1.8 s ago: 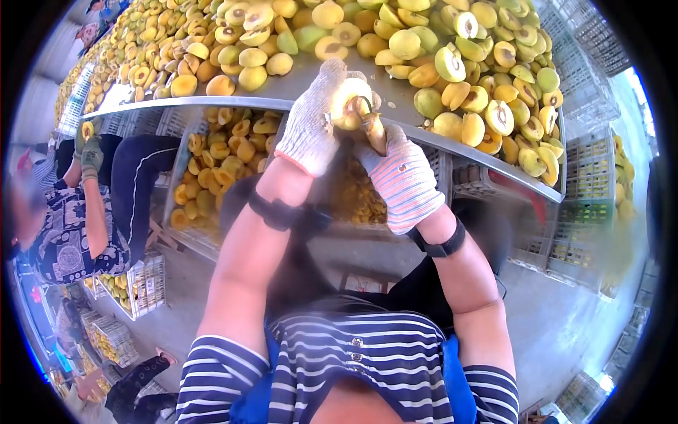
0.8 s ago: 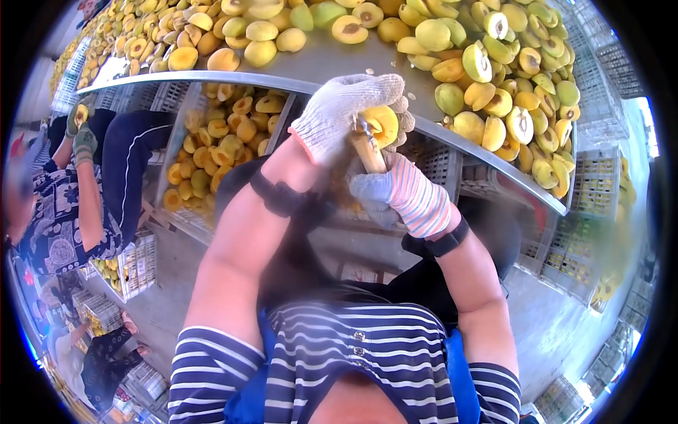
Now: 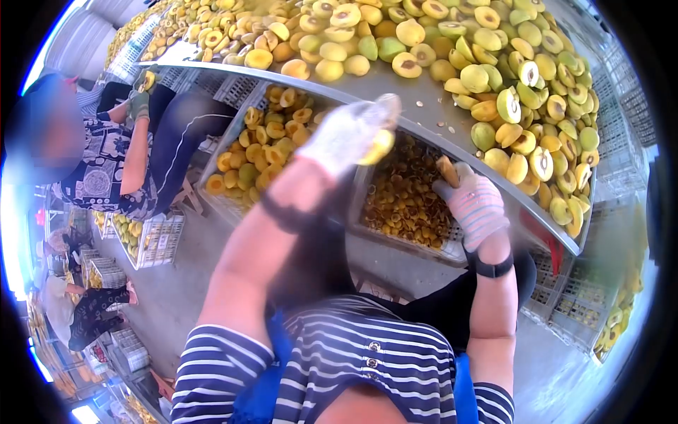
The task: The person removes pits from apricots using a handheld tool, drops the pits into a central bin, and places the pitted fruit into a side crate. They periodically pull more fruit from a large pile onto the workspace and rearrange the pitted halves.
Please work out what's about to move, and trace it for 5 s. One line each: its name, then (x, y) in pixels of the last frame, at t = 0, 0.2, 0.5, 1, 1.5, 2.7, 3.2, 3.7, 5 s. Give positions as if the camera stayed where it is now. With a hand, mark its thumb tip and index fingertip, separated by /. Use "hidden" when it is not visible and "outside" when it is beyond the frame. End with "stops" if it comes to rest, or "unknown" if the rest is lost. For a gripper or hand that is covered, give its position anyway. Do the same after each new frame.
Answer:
wooden-handled pitting tool: (447, 171) (446, 166) (433, 155) (424, 143) (429, 132) (418, 161) (447, 174) (439, 138) (414, 134)
yellow apricot half: (329, 70) (329, 70) (333, 67) (362, 79) (409, 103) (431, 143) hidden hidden hidden
yellow apricot half: (357, 66) (357, 66) (357, 66) (357, 66) (357, 66) (357, 66) (357, 66) (375, 69) (414, 107)
left hand: (392, 101)/(389, 117) (321, 77)/(297, 68) (341, 68)/(321, 44) (354, 79)/(341, 62) (391, 60)/(416, 80) (440, 106)/(448, 122) (313, 81)/(291, 73) (382, 49)/(382, 55) (405, 81)/(408, 86)
right hand: (441, 184)/(454, 171) (437, 177)/(454, 165) (425, 167)/(440, 152) (411, 151)/(424, 145) (417, 165)/(405, 141) (411, 183)/(409, 185) (436, 194)/(446, 188) (421, 154)/(430, 146) (404, 158)/(411, 148)

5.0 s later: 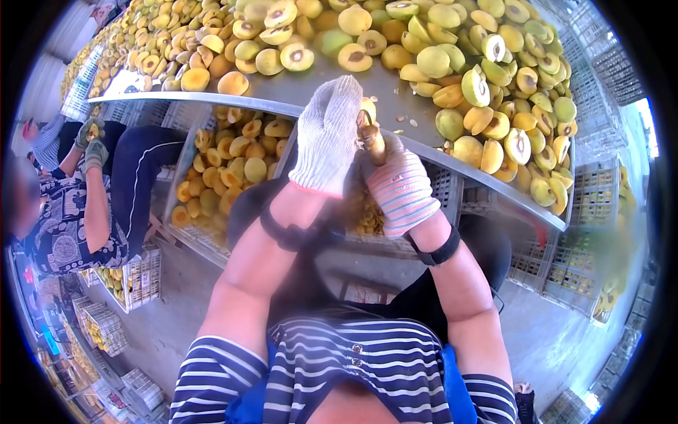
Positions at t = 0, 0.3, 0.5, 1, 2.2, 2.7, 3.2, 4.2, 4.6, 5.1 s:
wooden-handled pitting tool: (371, 138) (367, 151) (372, 165) (400, 197) (413, 136) (387, 144) (379, 153) (374, 175) (402, 189) (427, 176)
yellow apricot half: (366, 111) (367, 121) (380, 136) (314, 126) hidden hidden hidden hidden hidden hidden
greenish apricot half: (297, 57) (297, 57) (297, 57) (297, 57) (411, 138) (384, 129) (377, 137) (392, 155) (334, 146) hidden
yellow apricot half: (355, 57) (355, 57) (355, 57) (355, 57) (355, 57) (355, 57) (355, 57) (355, 57) (355, 57) (373, 90)
left hand: (350, 86)/(356, 88) (358, 97)/(358, 94) (374, 94)/(384, 101) (296, 84)/(317, 103) (387, 117)/(402, 95) (368, 96)/(392, 99) (373, 96)/(387, 105) (395, 114)/(401, 123) (321, 85)/(352, 101) (373, 66)/(357, 42)
right hand: (363, 166)/(370, 154) (350, 180)/(345, 171) (353, 184)/(349, 184) (407, 216)/(416, 206) (395, 150)/(394, 143) (391, 176)/(401, 159) (374, 182)/(378, 168) (356, 204)/(353, 203) (392, 223)/(395, 212) (409, 197)/(414, 187)

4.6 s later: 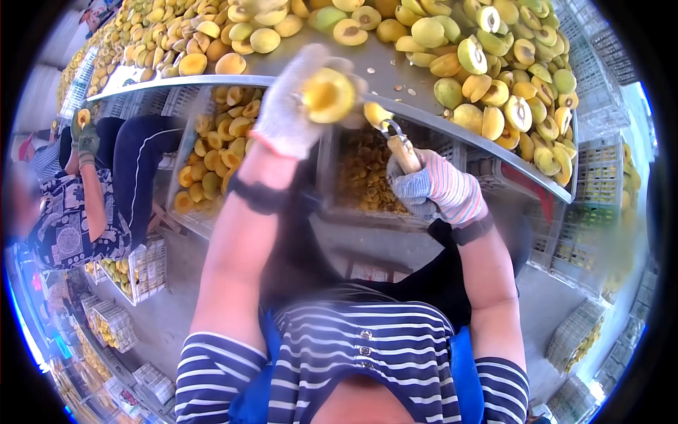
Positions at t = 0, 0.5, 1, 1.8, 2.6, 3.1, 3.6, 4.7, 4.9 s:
wooden-handled pitting tool: (402, 151) (427, 139) (445, 106) (379, 128) (373, 152) (426, 142) (409, 126) (389, 125) (407, 110)
yellow apricot half: (350, 33) (370, 63) (395, 107) (365, 100) (386, 130) (239, 127) hidden hidden hidden
yellow apricot half: (265, 40) (265, 40) (265, 40) (265, 40) (265, 40) (265, 40) hidden (371, 98) (368, 82)
left hand: (314, 50)/(347, 65) (367, 38)/(351, 17) (390, 115)/(411, 74) (358, 51)/(380, 75) (403, 96)/(408, 112) (234, 68)/(226, 65) (297, 51)/(278, 38) (373, 64)/(381, 76) (343, 48)/(367, 59)
right hand: (393, 184)/(396, 175) (410, 159)/(415, 151) (424, 115)/(419, 113) (375, 150)/(389, 137) (363, 180)/(361, 177) (406, 168)/(407, 158) (390, 149)/(396, 138) (378, 149)/(386, 136) (382, 129)/(391, 115)

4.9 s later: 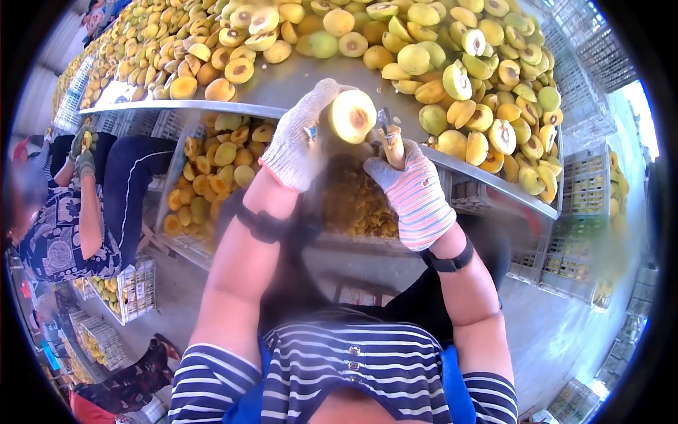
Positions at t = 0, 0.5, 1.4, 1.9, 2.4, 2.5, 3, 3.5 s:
wooden-handled pitting tool: (391, 141) (368, 135) (385, 163) (370, 160) (399, 177) (393, 171) (395, 135) (417, 133)
yellow apricot half: (353, 116) (350, 117) (352, 123) (373, 126) hidden hidden hidden hidden
yellow apricot half: (239, 70) (239, 70) (239, 70) (239, 70) (239, 70) (239, 70) (277, 68) (385, 151)
left hand: (330, 81)/(353, 92) (334, 80)/(355, 86) (339, 79)/(364, 92) (359, 87)/(376, 97) (235, 111)/(222, 104) (238, 88)/(218, 77) (286, 80)/(277, 54) (384, 125)/(396, 115)
right hand: (366, 161)/(376, 146) (344, 152)/(348, 147) (369, 186)/(372, 179) (360, 183)/(353, 187) (389, 199)/(405, 177) (385, 194)/(401, 173) (375, 151)/(382, 148) (388, 153)/(400, 130)

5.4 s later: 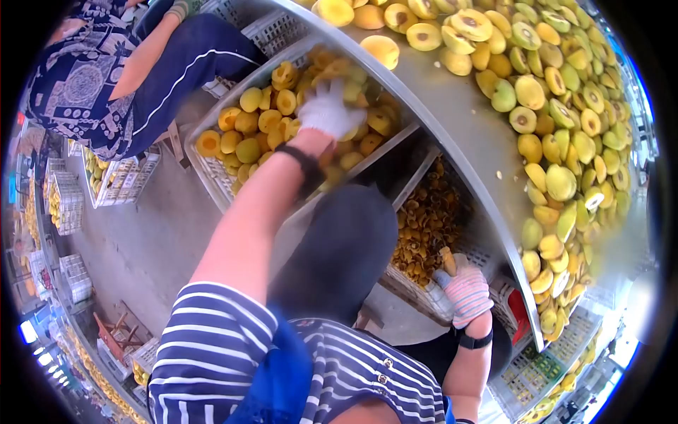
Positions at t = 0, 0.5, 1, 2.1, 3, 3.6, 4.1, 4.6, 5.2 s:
wooden-handled pitting tool: (448, 261) hidden hidden (443, 257) (424, 278) (425, 268) (410, 273) (420, 283) (427, 282)

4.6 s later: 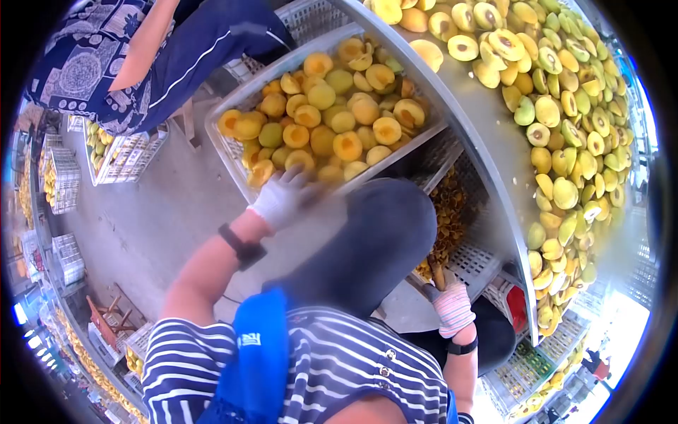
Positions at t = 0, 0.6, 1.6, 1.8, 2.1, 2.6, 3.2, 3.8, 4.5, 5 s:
wooden-handled pitting tool: (438, 275) (441, 275) (437, 264) (434, 268) (434, 269) (497, 293) (547, 296) (526, 269) (525, 279) (510, 288)
yellow apricot half: hidden hidden hidden hidden hidden hidden (573, 201) (550, 265) (546, 275) hidden
left hand: (314, 195)/(325, 177) (369, 56)/(361, 42) (410, 113)/(408, 92) (330, 121)/(324, 93) (282, 166)/(274, 138) (310, 189)/(320, 173) (579, 204)/(573, 172) (576, 239)/(571, 256) (572, 250)/(562, 262) (505, 190)/(509, 143)
right hand: (424, 284)/(437, 272) (429, 280)/(440, 272) (423, 271)/(432, 260) (421, 275)/(431, 265) (424, 277)/(433, 265) (487, 305)/(501, 296) (539, 301)/(539, 291) (504, 285)/(513, 270) (513, 293)/(501, 289) (501, 301)/(511, 296)

